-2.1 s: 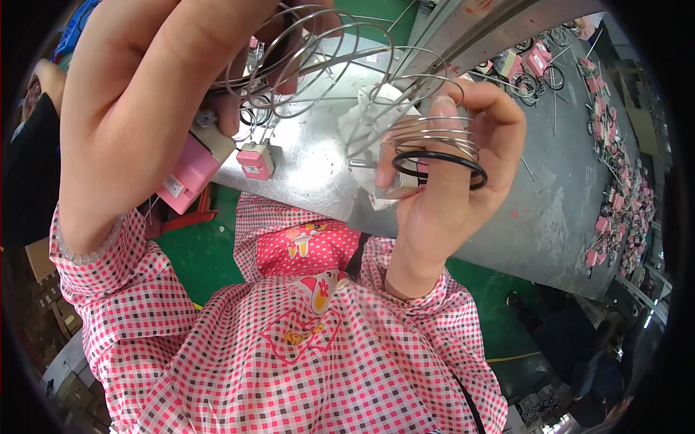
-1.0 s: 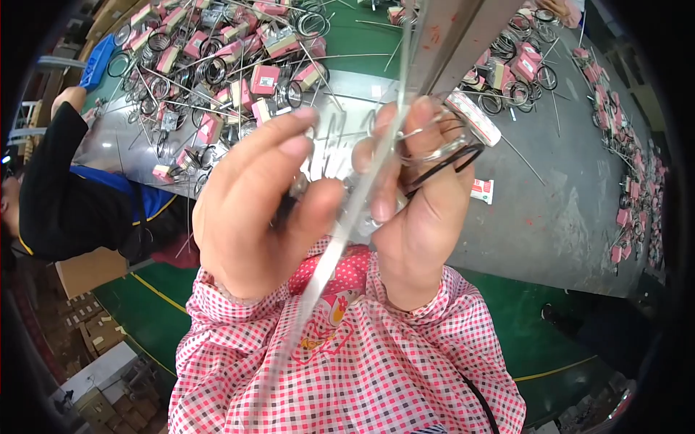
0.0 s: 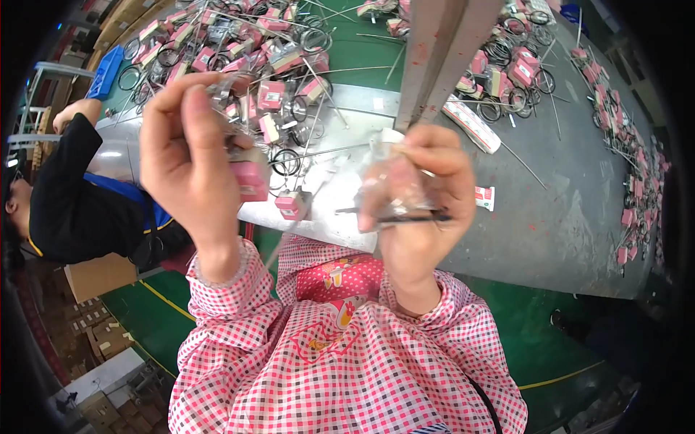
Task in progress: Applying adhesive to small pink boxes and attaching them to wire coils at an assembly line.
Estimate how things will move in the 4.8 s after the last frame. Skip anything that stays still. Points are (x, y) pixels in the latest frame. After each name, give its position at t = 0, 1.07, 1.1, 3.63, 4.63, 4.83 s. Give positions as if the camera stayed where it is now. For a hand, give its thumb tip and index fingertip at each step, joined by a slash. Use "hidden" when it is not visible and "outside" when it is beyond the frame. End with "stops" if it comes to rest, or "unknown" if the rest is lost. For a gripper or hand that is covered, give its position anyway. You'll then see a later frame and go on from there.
pink box with wire coil: (248, 176) (115, 89) (118, 87) hidden hidden hidden
pink box with wire coil: (389, 201) (332, 215) (328, 213) hidden hidden hidden
white cloth rag: (382, 146) (382, 146) (382, 146) (382, 146) (484, 214) (515, 211)
red and white adhesive tube: (482, 197) (482, 197) (482, 197) (453, 194) (513, 197) (564, 187)
left hand: (197, 94)/(208, 79) (106, 62)/(103, 69) (106, 61)/(104, 66) unknown
right hand: (385, 169)/(405, 153) (337, 181)/(330, 173) (333, 180)/(325, 173) (462, 212)/(464, 187) (541, 232)/(547, 216) (585, 182)/(573, 175)

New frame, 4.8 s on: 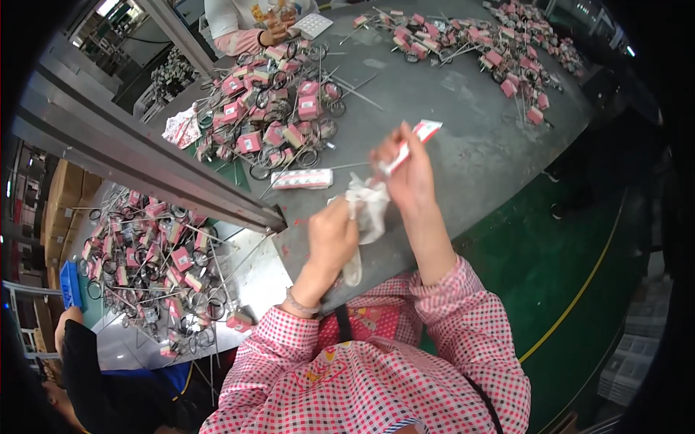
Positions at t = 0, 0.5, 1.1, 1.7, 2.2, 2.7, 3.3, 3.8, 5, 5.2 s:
red and white adhesive tube: (410, 146) (429, 118) (430, 116) (434, 118) (433, 118) (431, 119) (434, 178) (329, 266) (278, 251) (276, 250)
pink box with wire coil: (308, 107) (308, 107) (308, 107) (308, 107) (299, 108) (287, 110) (308, 240) (293, 276) (268, 277) (268, 278)
left hand: (357, 212)/(354, 216) (198, 42)/outside (110, 184)/(112, 152) (145, 80)/(156, 41) (317, 82)/(307, 75) (300, 111)/(277, 86) (329, 257)/(280, 202) (317, 310)/(275, 237) (281, 308)/(251, 241) (278, 306)/(250, 241)
right hand: (410, 128)/(394, 136) (437, 104)/(423, 109) (438, 106)/(421, 107) (442, 110)/(423, 110) (440, 106)/(422, 107) (439, 107)/(422, 108) (476, 164)/(454, 138) (442, 248)/(411, 216) (365, 224)/(336, 189) (364, 222)/(331, 194)

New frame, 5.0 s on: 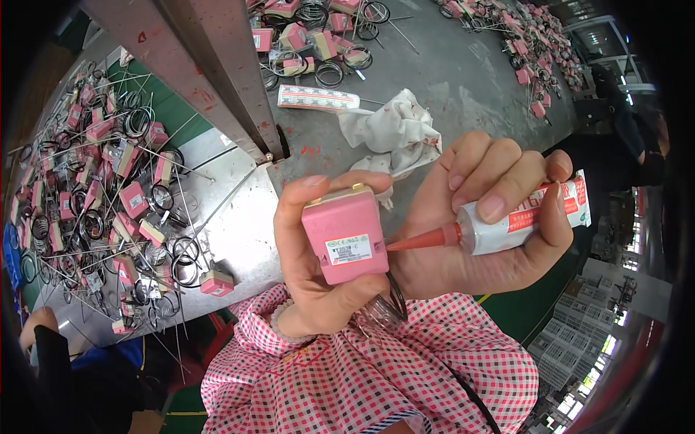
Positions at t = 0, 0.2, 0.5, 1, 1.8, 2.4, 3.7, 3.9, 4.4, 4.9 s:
red and white adhesive tube: (516, 219) (514, 217) (513, 213) (511, 204) (498, 296) (552, 230) (496, 236) (498, 237) (497, 232) (498, 227)
pink box with wire coil: (345, 237) (344, 237) (341, 236) (340, 235) (326, 226) (296, 307) (326, 239) (327, 240) (325, 237) (325, 233)
left hand: (382, 290)/(298, 169) (378, 286)/(293, 169) (377, 285)/(289, 169) (379, 288)/(297, 166) (363, 288)/(299, 164) (311, 365)/(245, 216) (247, 275)/(342, 187) (255, 292)/(333, 188) (265, 274)/(345, 188) (256, 276)/(341, 187)
right hand: (564, 198)/(566, 154) (565, 196)/(562, 156) (561, 192)/(556, 153) (562, 188)/(556, 139) (552, 317)/(572, 274) (595, 218)/(597, 203) (583, 227)/(577, 132) (586, 237)/(585, 139) (577, 238)/(587, 135) (580, 224)/(586, 129)

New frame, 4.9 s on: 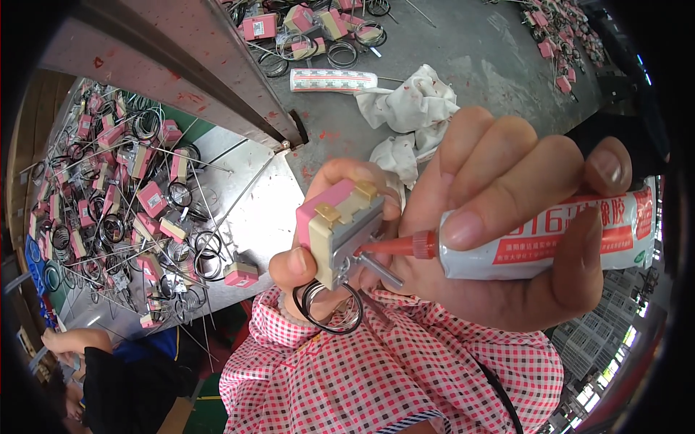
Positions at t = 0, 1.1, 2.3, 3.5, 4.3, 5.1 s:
red and white adhesive tube: (534, 239) (524, 129) (567, 146) (543, 219) (506, 199) (508, 296)
pink box with wire coil: hidden hidden hidden (367, 254) (342, 246) (344, 234)
right hand: (625, 243)/(642, 128) (549, 98)/(541, 87) (577, 145)/(577, 119) (579, 199)/(581, 170) (543, 176)/(533, 138) (527, 323)/(541, 271)

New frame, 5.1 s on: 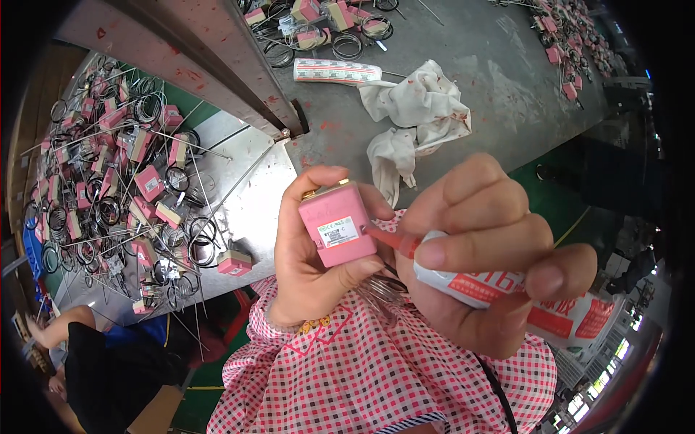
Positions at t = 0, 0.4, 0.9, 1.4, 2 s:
red and white adhesive tube: (505, 293) (525, 270) (569, 218) (559, 231) (530, 192)
pink box with wire coil: (338, 225) (333, 222) (330, 154) (396, 168) (416, 171)
left hand: (381, 265)/(325, 164) (337, 268)/(307, 145) (328, 173)/(319, 116) (379, 198)/(366, 113) (366, 211)/(386, 116)
right hand: (524, 324)/(542, 267) (575, 289)/(595, 242) (606, 213)/(609, 196) (587, 228)/(599, 193) (535, 168)/(547, 100)

